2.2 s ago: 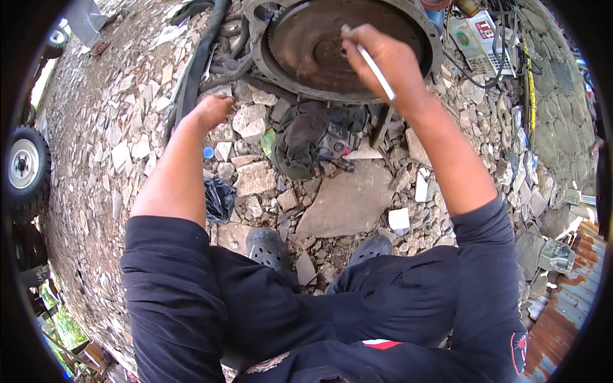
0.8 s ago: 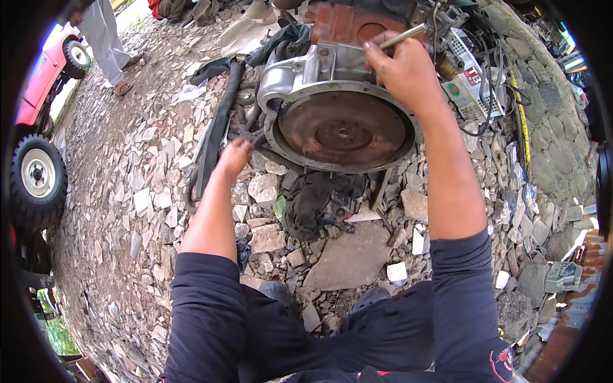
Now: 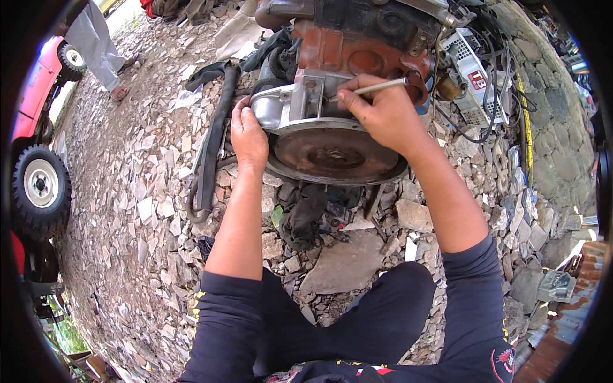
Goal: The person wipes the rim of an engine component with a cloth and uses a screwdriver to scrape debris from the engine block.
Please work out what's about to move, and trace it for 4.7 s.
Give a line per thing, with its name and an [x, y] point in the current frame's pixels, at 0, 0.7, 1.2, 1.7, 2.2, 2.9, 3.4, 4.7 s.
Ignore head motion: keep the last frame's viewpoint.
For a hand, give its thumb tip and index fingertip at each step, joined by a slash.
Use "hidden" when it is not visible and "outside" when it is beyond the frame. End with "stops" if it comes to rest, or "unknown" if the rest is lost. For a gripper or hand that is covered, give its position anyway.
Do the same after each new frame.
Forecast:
metal screwdriver: [369, 89] [391, 89] [390, 93] [381, 85] [381, 71] [368, 84] [336, 92] [349, 78]
right hand: [343, 95]/[344, 96] [357, 96]/[359, 96] [367, 100]/[377, 101] [352, 96]/[365, 102] [351, 76]/[362, 88] [341, 90]/[345, 103] [310, 101]/[317, 100] [319, 92]/[329, 96]

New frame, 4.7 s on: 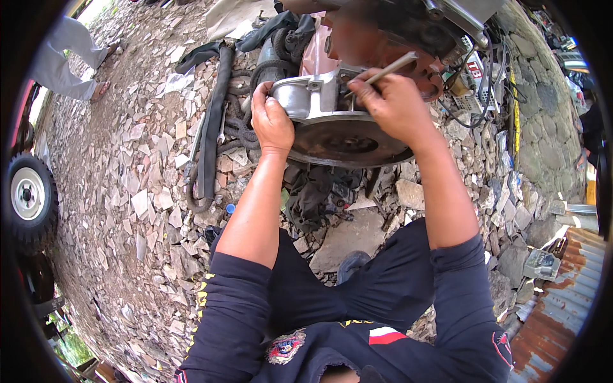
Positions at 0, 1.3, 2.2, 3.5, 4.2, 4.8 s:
metal screwdriver: [381, 74] [333, 115] [351, 106] [336, 87] [350, 120] [373, 139]
right hand: [353, 85]/[358, 88] [310, 112]/[320, 111] [332, 103]/[332, 100] [315, 87]/[320, 83] [335, 122]/[336, 118] [352, 127]/[354, 122]

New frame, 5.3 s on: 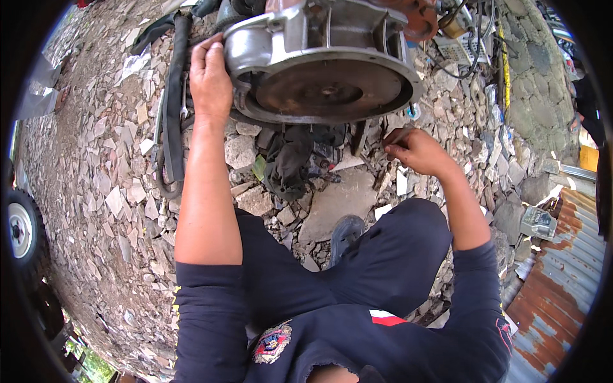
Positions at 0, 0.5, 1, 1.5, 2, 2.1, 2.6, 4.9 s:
metal screwdriver: [391, 144] [360, 167] stops
dark olive cloth rag: [289, 161] [289, 161] [294, 158] [339, 155] [453, 107] [453, 82] [379, 105] [349, 108]
left hand: [212, 45]/[220, 37] [193, 48]/[201, 39] [178, 58]/[186, 45] [182, 58]/[190, 47] [195, 54]/[204, 44] [203, 53]/[211, 43] [214, 53]/[222, 43] [221, 51]/[225, 38]
right hand: [386, 148]/[387, 148] [329, 155]/[330, 140] [301, 169]/[298, 156] [387, 161]/[383, 165] [507, 120]/[479, 95] [490, 82]/[463, 60] [400, 67]/[393, 61] [396, 71]/[367, 37]

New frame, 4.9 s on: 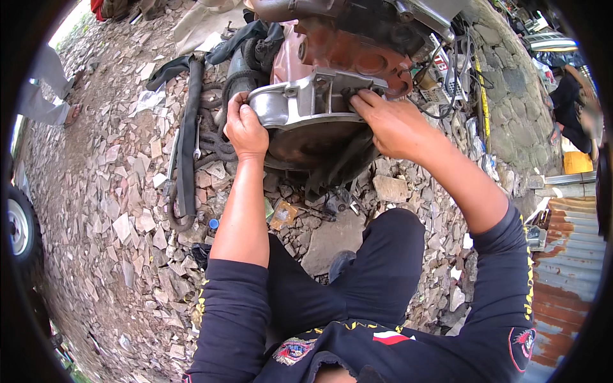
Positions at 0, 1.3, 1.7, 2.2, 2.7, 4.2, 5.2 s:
dark olive cloth rag: [345, 158] [342, 150] [324, 145] [327, 141] [319, 133] [289, 141] [272, 175]
left hand: [244, 106]/[245, 94] [248, 108]/[249, 95] [248, 107]/[248, 95] [246, 108]/[248, 95] [245, 106]/[245, 93] [253, 105]/[254, 93] [172, 136]/[176, 125]
right hand: [380, 126]/[358, 100] [374, 109]/[363, 106] [366, 93]/[356, 79] [349, 111]/[348, 111] [338, 121]/[330, 104] [305, 122]/[289, 99] [245, 131]/[249, 124]

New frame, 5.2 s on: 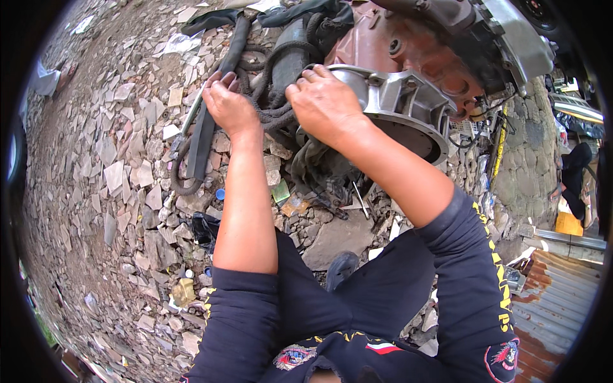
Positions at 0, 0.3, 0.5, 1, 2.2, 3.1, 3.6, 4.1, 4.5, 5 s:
dark olive cloth rag: [314, 158] [334, 109] [339, 115] [345, 121] [421, 165] [403, 172] [415, 162] [400, 160] [396, 165] [388, 165]
left hand: [211, 83]/[218, 72] [218, 80]/[223, 71] [239, 82]/[243, 74] [259, 88]/[260, 80] [260, 101]/[264, 98] [243, 116]/[244, 109] [245, 112]/[248, 108] [254, 112]/[253, 106] [233, 121]/[234, 112] [250, 120]/[250, 112]
right hand: [300, 102]/[304, 97] [369, 114]/[357, 73] [374, 107]/[362, 79] [376, 120]/[369, 93] [449, 146]/[452, 125] [435, 157]/[442, 142] [444, 140]/[435, 124] [431, 140]/[435, 127] [431, 153]/[440, 136] [409, 153]/[419, 140]

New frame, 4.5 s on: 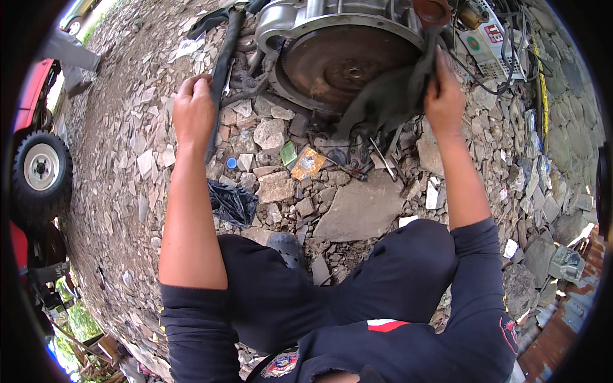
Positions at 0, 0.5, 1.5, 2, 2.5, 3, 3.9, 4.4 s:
dark olive cloth rag: [393, 96] [377, 94] [334, 108] [393, 120] [387, 116] [410, 84] [395, 65] [340, 47]
left hand: [200, 80]/[208, 76] [207, 74]/[216, 71] [197, 81]/[202, 79] [205, 72]/[212, 68] [201, 75]/[210, 72] [200, 74]/[210, 72] [215, 74]/[222, 73] [217, 73]/[224, 73]
right hand: [434, 74]/[434, 50] [398, 74]/[402, 54] [340, 120]/[322, 109] [425, 119]/[412, 103] [407, 131]/[401, 115] [409, 101]/[422, 71] [393, 83]/[410, 55] [353, 64]/[347, 38]

